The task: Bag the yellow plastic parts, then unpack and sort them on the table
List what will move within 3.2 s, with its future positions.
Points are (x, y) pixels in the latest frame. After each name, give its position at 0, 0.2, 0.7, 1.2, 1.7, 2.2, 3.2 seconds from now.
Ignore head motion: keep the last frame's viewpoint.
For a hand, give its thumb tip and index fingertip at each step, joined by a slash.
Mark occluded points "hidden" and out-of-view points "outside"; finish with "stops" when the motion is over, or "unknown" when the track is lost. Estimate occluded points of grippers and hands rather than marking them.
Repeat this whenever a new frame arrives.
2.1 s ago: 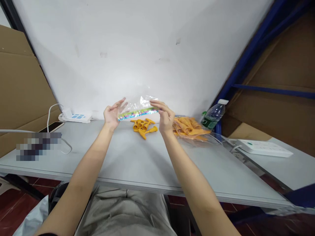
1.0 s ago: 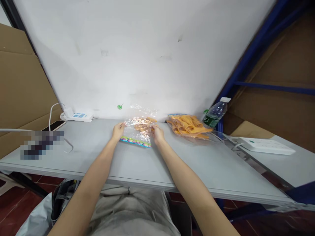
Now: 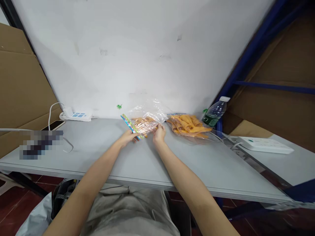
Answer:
clear plastic bag with colorful header: (144, 119) (144, 121) (143, 129) (138, 138) (145, 133) (149, 121) hidden
left hand: (143, 135)/(141, 136) (138, 128)/(137, 130) (123, 123)/(123, 123) (125, 122)/(127, 125) (137, 130)/(133, 120) (138, 133)/(153, 131) unknown
right hand: (158, 122)/(158, 125) (157, 122)/(158, 124) (158, 121)/(159, 124) (150, 122)/(152, 124) (162, 119)/(160, 121) unknown

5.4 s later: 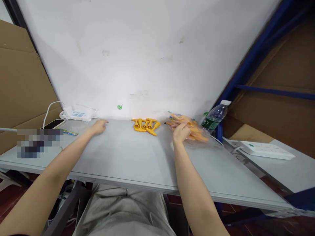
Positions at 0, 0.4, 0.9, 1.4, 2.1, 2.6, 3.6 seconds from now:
clear plastic bag with colorful header: (187, 127) (167, 121) (132, 128) (137, 128) (135, 125) (137, 125) (141, 111)
left hand: (104, 127)/(108, 123) (131, 121)/(133, 120) (119, 118)/(127, 119) (128, 124)/(129, 125) (124, 125)/(129, 126) (126, 123)/(128, 124) (128, 108)/(125, 111)
right hand: (184, 120)/(173, 123) (164, 117)/(154, 124) (144, 118)/(142, 124) (140, 127)/(141, 126) (141, 124)/(142, 123) (145, 121)/(148, 125) (155, 106)/(159, 111)

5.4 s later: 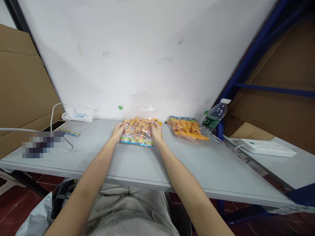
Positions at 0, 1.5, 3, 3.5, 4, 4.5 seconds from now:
clear plastic bag with colorful header: (138, 128) (135, 131) (133, 113) (78, 121) stops
left hand: (128, 120)/(127, 127) (121, 118)/(120, 123) (122, 122)/(132, 117) (73, 128)/(80, 126) (80, 128)/(78, 124) (86, 128)/(86, 128)

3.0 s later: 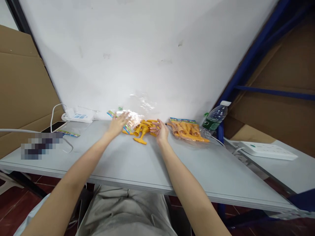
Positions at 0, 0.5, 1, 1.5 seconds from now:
clear plastic bag with colorful header: (133, 115) (78, 121) stops
left hand: (121, 124)/(131, 118) (72, 129)/(79, 127) (80, 129)/(78, 125) (85, 129)/(86, 129)
right hand: (159, 120)/(157, 120) (134, 139)/(134, 139) (136, 139)/(135, 136) (138, 137)/(138, 136)

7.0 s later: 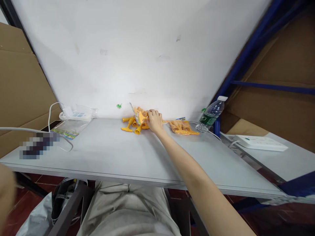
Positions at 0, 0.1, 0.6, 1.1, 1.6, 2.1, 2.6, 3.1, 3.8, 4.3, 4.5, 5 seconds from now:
clear plastic bag with colorful header: (142, 117) (142, 117) (136, 120) (138, 121) (136, 121) (136, 111) (135, 102) (136, 118) (144, 124) (139, 126) (137, 124) (136, 124)
right hand: (149, 118)/(145, 113) (149, 119)/(145, 113) (142, 122)/(140, 115) (145, 126)/(144, 114) (141, 125)/(139, 118) (140, 100)/(139, 100) (153, 103)/(148, 97) unknown

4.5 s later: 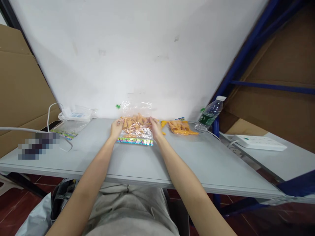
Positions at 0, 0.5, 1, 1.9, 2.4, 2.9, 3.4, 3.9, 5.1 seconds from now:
clear plastic bag with colorful header: (136, 125) (135, 125) (133, 128) (147, 119) (106, 99) (77, 120) (75, 121) (74, 120) (75, 123)
left hand: (125, 119)/(124, 123) (122, 116)/(122, 122) (120, 118)/(117, 122) (142, 138)/(151, 127) (99, 117)/(108, 112) (75, 129)/(77, 130) (83, 131)/(78, 129) (84, 129)/(78, 125) (93, 126)/(95, 122)
right hand: (149, 116)/(148, 119) (148, 117)/(147, 119) (144, 118)/(143, 119) (160, 115)/(159, 119) (145, 121)/(144, 121) (139, 126)/(137, 126) (137, 132)/(137, 128) (138, 129)/(139, 126) (178, 125)/(173, 126)

